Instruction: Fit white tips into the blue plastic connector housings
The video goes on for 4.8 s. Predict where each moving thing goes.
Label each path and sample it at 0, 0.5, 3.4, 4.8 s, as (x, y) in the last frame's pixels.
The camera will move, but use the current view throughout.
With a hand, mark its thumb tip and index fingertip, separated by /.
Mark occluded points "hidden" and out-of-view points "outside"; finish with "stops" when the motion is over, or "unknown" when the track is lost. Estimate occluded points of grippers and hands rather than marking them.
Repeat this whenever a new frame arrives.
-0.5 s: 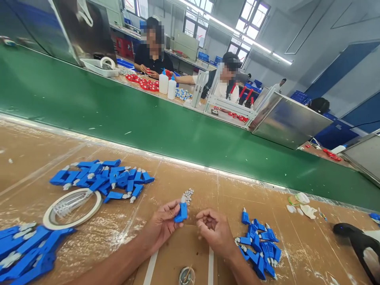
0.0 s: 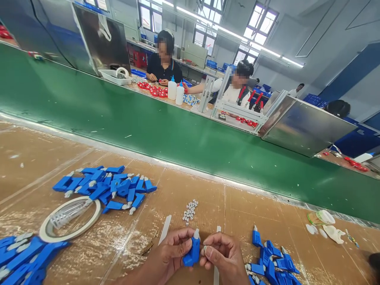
blue connector housing: (193, 250) (195, 253) (194, 258) hidden
left hand: (197, 241)/(199, 247) (198, 243)/(200, 251) (195, 243)/(194, 253) (95, 160)/(103, 164)
right hand: (206, 249)/(202, 249) (207, 247)/(204, 249) (204, 255)/(203, 259) unknown

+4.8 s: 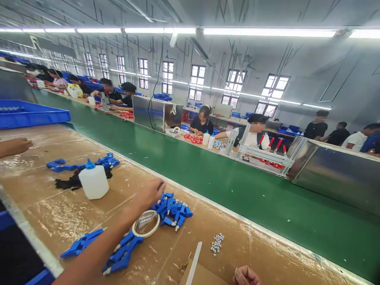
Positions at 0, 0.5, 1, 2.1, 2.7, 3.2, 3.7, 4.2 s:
blue connector housing: hidden hidden hidden (234, 274) (226, 272) (220, 269) (218, 262) (218, 266)
left hand: (164, 187)/(165, 190) (154, 192)/(151, 189) (197, 260)/(204, 240) (227, 270)/(240, 265) (225, 265)/(232, 279) (220, 264)/(225, 265) (219, 261)/(225, 261) (220, 260)/(225, 263)

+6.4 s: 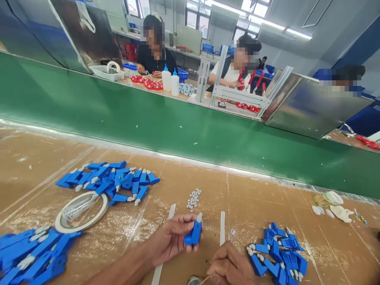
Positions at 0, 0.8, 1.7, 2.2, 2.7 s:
blue connector housing: (195, 233) (178, 197) (178, 200) (181, 203) (194, 227)
small white tip: hidden hidden hidden (201, 198) (213, 230)
left hand: (198, 225)/(200, 230) (180, 192)/(182, 191) (181, 196)/(184, 194) (183, 199)/(186, 197) (196, 218)/(199, 224)
right hand: (208, 284)/(203, 280) (203, 201)/(199, 206) (200, 205)/(197, 202) (202, 206)/(200, 209) (212, 230)/(215, 228)

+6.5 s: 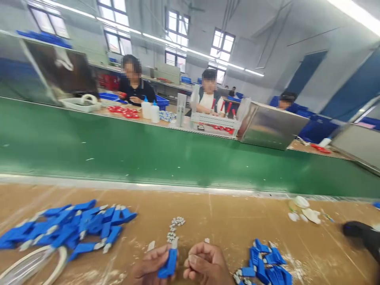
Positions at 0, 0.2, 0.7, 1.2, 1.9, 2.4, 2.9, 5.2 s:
blue connector housing: (170, 262) (175, 269) (175, 271) (175, 271) (175, 271) (175, 271) (175, 269) (181, 274)
left hand: (169, 256)/(165, 256) (176, 257)/(179, 263) (178, 260)/(181, 262) (178, 259)/(180, 262) (177, 259)/(180, 261) (176, 259)/(180, 263) (176, 257)/(180, 262) (178, 269)/(182, 272)

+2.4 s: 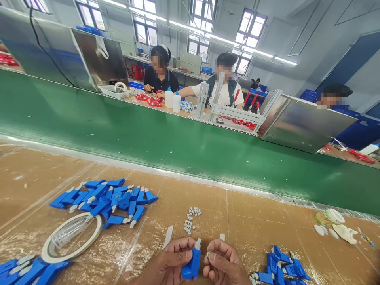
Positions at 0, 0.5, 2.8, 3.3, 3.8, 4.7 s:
blue connector housing: (194, 263) (194, 262) (198, 267) (197, 271) (196, 275) (182, 276)
left hand: (195, 252)/(198, 256) (196, 250)/(198, 255) (197, 262)/(199, 264) (197, 264)/(201, 270) (199, 269)/(200, 274) (185, 269)/(193, 274)

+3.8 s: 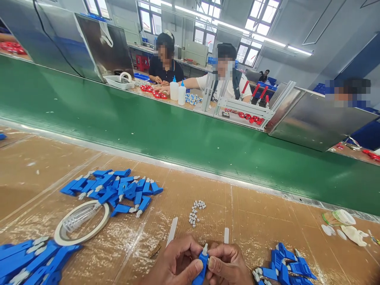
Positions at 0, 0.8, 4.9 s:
blue connector housing: (201, 268) (188, 269) (92, 173)
left hand: (204, 263)/(205, 267) (191, 262)/(198, 267) (103, 163)/(106, 158)
right hand: (208, 263)/(204, 260) (214, 250)/(211, 257) unknown

